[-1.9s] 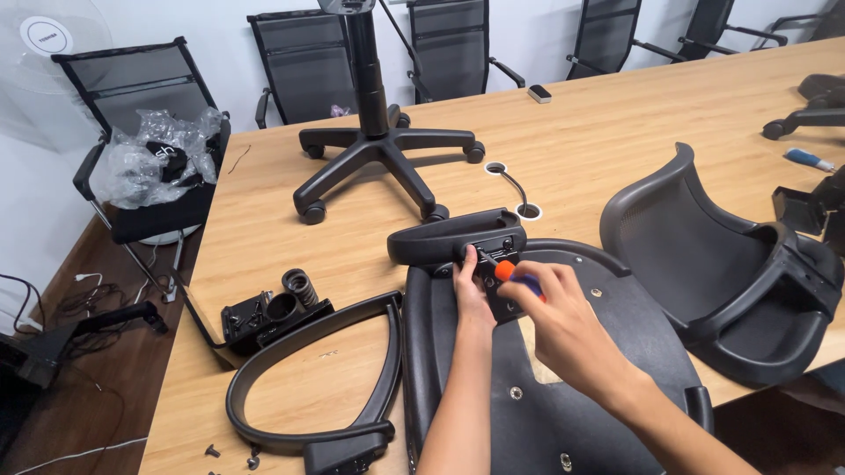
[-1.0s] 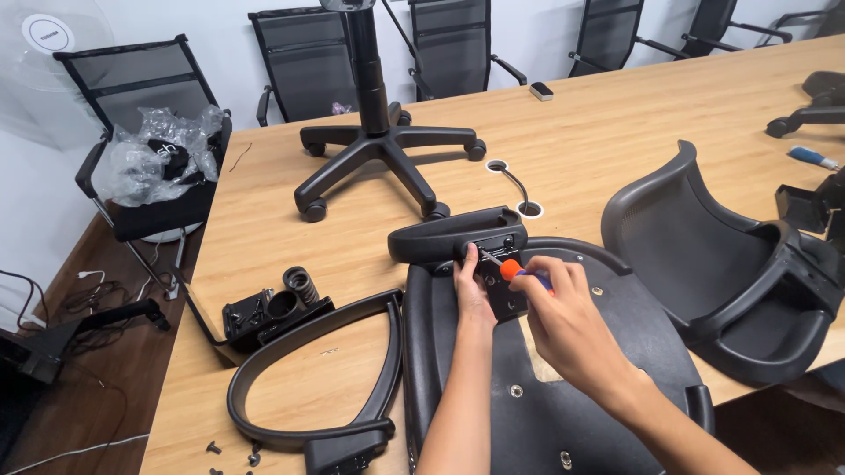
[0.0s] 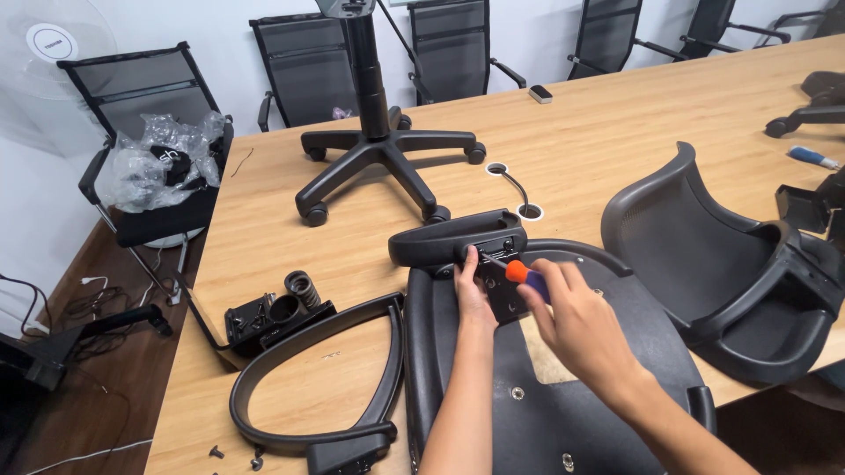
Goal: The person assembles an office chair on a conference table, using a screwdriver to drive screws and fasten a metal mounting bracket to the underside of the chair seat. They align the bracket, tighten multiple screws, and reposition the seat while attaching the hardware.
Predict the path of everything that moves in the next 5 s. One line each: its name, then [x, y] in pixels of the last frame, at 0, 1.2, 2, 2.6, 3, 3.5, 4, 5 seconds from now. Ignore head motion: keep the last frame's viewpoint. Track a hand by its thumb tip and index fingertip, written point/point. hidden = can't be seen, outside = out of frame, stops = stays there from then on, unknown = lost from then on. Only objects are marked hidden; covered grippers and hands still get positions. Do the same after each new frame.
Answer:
orange and blue screwdriver: [527, 277] [530, 259] [536, 258] [554, 265] [554, 282] [560, 266] [574, 257] [565, 265]
small black screw: [483, 255] [480, 257] [481, 256] [482, 263] [586, 373] stops
left hand: [470, 247]/[470, 241] [470, 247]/[470, 244] [469, 247]/[469, 244] [470, 246]/[469, 242] [469, 244]/[470, 241] [472, 243]/[470, 241] [488, 251]/[479, 246] [489, 250]/[479, 247]
right hand: [524, 293]/[536, 268] [548, 282]/[533, 258] [547, 270]/[556, 250] [577, 265]/[582, 253] [586, 278]/[587, 269] [594, 264]/[594, 256] [598, 259]/[609, 248] [579, 262]/[604, 261]

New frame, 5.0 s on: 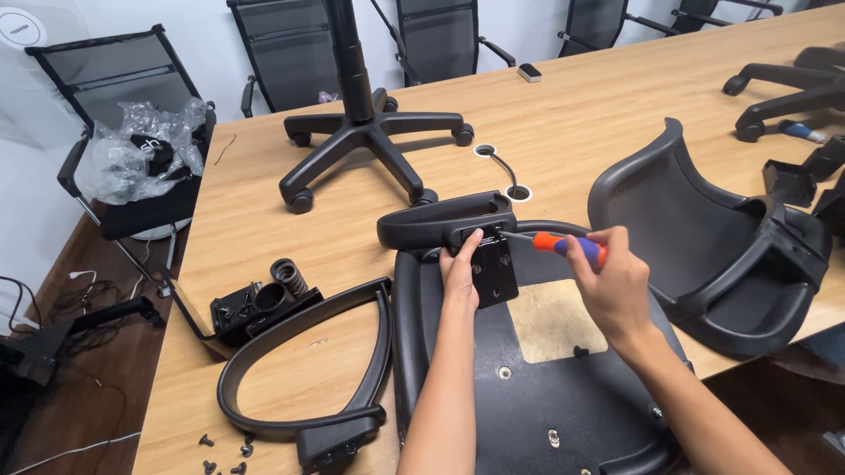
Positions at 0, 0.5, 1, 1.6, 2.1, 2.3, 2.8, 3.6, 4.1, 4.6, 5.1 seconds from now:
orange and blue screwdriver: [554, 244] [544, 237] [532, 239] [528, 241] [532, 241] [527, 237] [529, 238] [536, 237] [531, 235] [532, 239] [524, 247]
right hand: [568, 241]/[593, 239] [545, 243]/[561, 225] [521, 261]/[539, 204] [543, 267]/[523, 243] [535, 246]/[548, 239] [531, 256]/[534, 239] [525, 243]/[547, 216] [528, 245]/[553, 212] [549, 258]/[528, 239] [535, 244]/[552, 232] [540, 284]/[529, 263]

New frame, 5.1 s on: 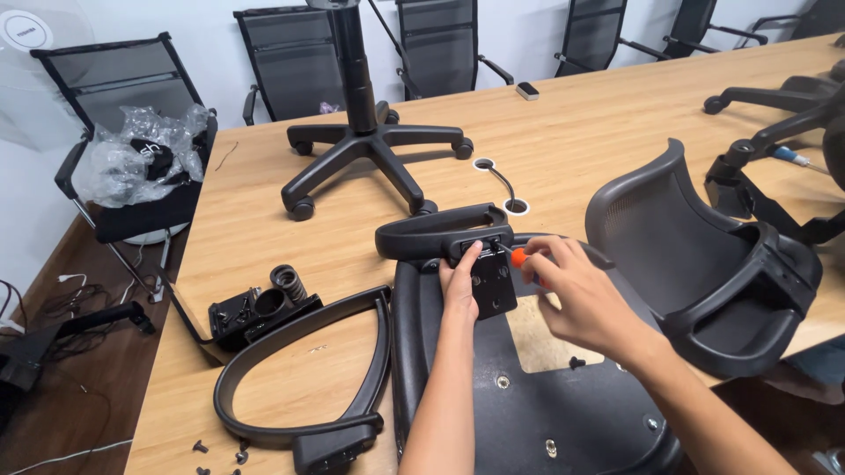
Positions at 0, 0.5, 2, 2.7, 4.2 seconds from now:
right hand: [541, 297]/[530, 276] [536, 269]/[545, 251] [538, 276]/[525, 253] [537, 265]/[545, 258] [546, 255]/[556, 237]

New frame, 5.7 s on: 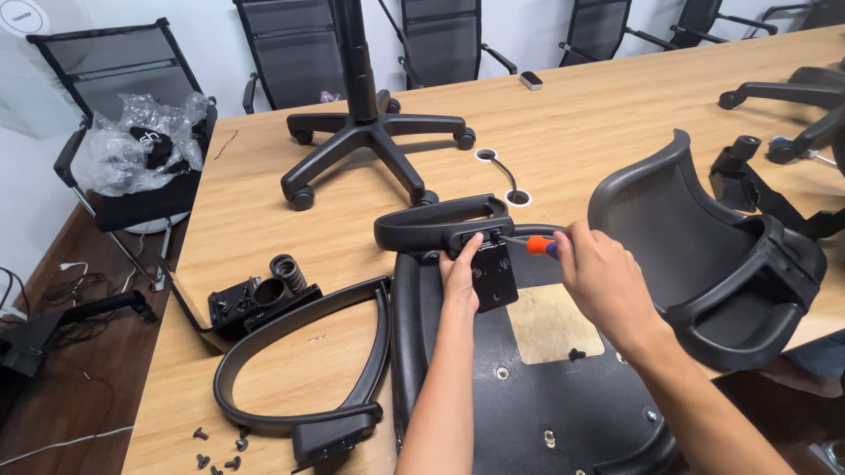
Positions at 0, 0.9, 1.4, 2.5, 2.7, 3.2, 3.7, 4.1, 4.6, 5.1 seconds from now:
right hand: [558, 237]/[571, 243] [553, 250]/[562, 243] [553, 270]/[526, 247] [546, 245]/[561, 219] [549, 245]/[553, 223] [539, 246]/[557, 215] [554, 269]/[537, 239] [550, 247]/[555, 233] [551, 238]/[565, 213] [546, 263]/[537, 242]

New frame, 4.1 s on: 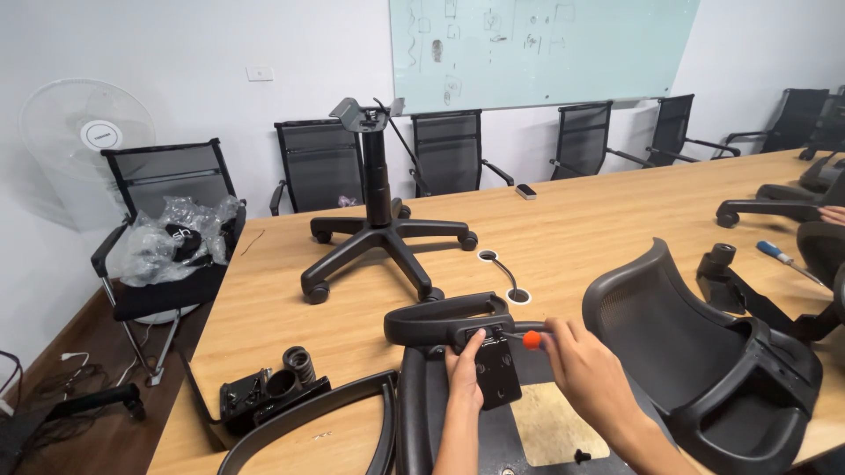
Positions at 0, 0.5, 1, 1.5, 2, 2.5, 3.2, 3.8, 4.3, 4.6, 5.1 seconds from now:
orange and blue screwdriver: [539, 340] [543, 335] [535, 339] [541, 340] [550, 340] [551, 343] [568, 349] [576, 378] [573, 394] stops
black metal mounting bracket: [498, 373] [498, 373] [500, 374] [500, 374] [500, 375] [502, 378] [513, 398] [522, 426] [525, 430] [524, 432] [516, 417]
small black screw: [581, 455] [581, 455] [581, 455] [581, 455] [581, 455] [581, 455] [581, 455] [581, 455] [581, 455] [557, 432] [520, 397]
small black screw: [498, 332] [499, 331] [500, 331] [502, 331] [503, 332] [503, 336] [515, 356] hidden hidden hidden hidden
left hand: [483, 332]/[468, 322] [483, 331]/[467, 322] [484, 332]/[469, 322] [486, 333]/[470, 323] [485, 333]/[470, 322] [486, 335]/[470, 324] [508, 351]/[504, 347] [543, 389]/[539, 367] [545, 390]/[545, 387] [543, 391]/[543, 390] [543, 397]/[541, 389]
right hand: [545, 344]/[549, 331] [545, 335]/[556, 312] [542, 359]/[532, 339] [552, 362]/[541, 342] [554, 355]/[554, 334] [565, 363]/[558, 345] [585, 356]/[589, 340] [587, 386]/[600, 371] [579, 424]/[585, 406] outside/[572, 452] [550, 410]/[552, 402]

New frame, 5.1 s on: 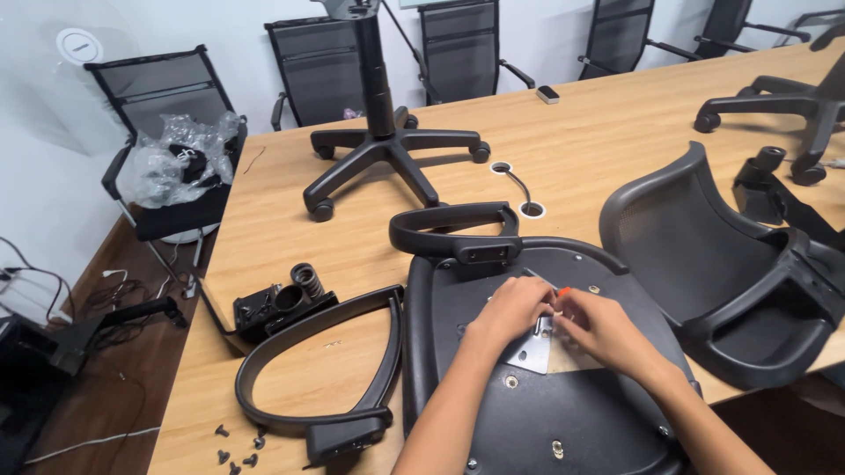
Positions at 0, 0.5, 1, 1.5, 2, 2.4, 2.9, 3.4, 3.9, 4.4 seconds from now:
small black screw: [527, 309] [490, 278] [359, 278] [216, 343] [176, 406] hidden hidden hidden hidden hidden
small black screw: hidden hidden [362, 278] [229, 341] [184, 408] hidden hidden hidden hidden hidden
left hand: [551, 309]/[550, 301] [492, 280]/[493, 269] [362, 274]/[366, 267] [239, 343]/[238, 323] [187, 407]/[189, 393] [193, 409]/[197, 401] [194, 388]/[199, 382] [308, 286]/[312, 281] [431, 277]/[430, 269] [464, 281]/[448, 254]
right hand: [556, 320]/[560, 313] [498, 278]/[497, 267] [375, 279]/[373, 265] [239, 338]/[230, 329] [201, 401]/[192, 397] [214, 394]/[204, 398] [214, 388]/[196, 389] [329, 302]/[320, 293] [479, 265]/[474, 251] [491, 272]/[494, 237]

